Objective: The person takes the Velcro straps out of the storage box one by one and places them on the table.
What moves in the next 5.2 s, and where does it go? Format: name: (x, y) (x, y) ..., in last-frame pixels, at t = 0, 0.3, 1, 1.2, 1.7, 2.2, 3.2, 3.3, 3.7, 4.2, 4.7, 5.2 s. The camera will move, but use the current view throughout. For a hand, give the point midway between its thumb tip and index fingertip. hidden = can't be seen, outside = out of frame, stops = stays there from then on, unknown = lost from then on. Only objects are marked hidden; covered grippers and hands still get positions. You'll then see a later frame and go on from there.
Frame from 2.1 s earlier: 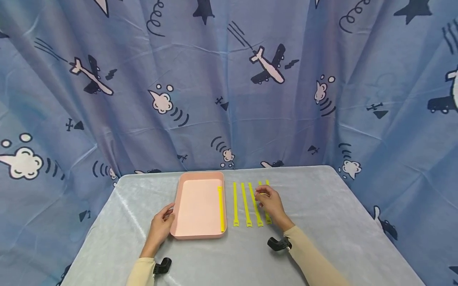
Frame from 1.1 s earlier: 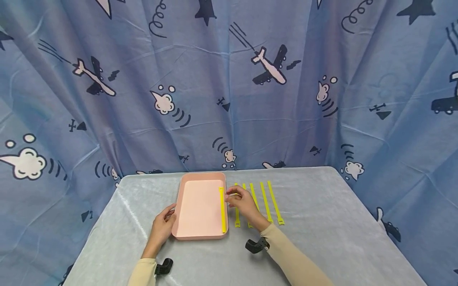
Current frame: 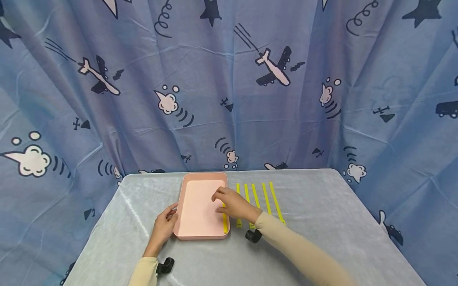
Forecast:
yellow Velcro strap: (225, 216) (225, 216) (225, 213) (221, 213) (217, 213) (217, 213) (217, 213) (217, 214) (215, 214) (210, 213) (207, 207) (210, 201)
right hand: (222, 206) (222, 209) (225, 209) (224, 211) (221, 210) (220, 213) (219, 213) (220, 213) (220, 213) (218, 209) (216, 206) (217, 199)

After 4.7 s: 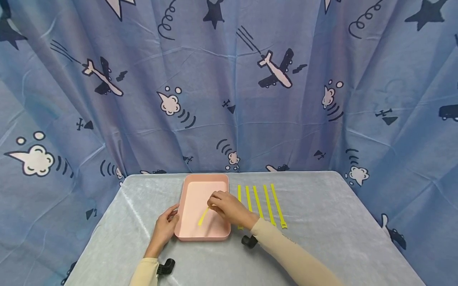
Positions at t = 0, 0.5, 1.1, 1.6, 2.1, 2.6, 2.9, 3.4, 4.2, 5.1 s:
yellow Velcro strap: (208, 208) (212, 202) (216, 199) (225, 201) (235, 202) (247, 202) (254, 203) (268, 201) (285, 199) (287, 205)
right hand: (217, 207) (218, 200) (226, 193) (233, 193) (242, 193) (254, 193) (262, 193) (276, 192) (292, 191) (295, 196)

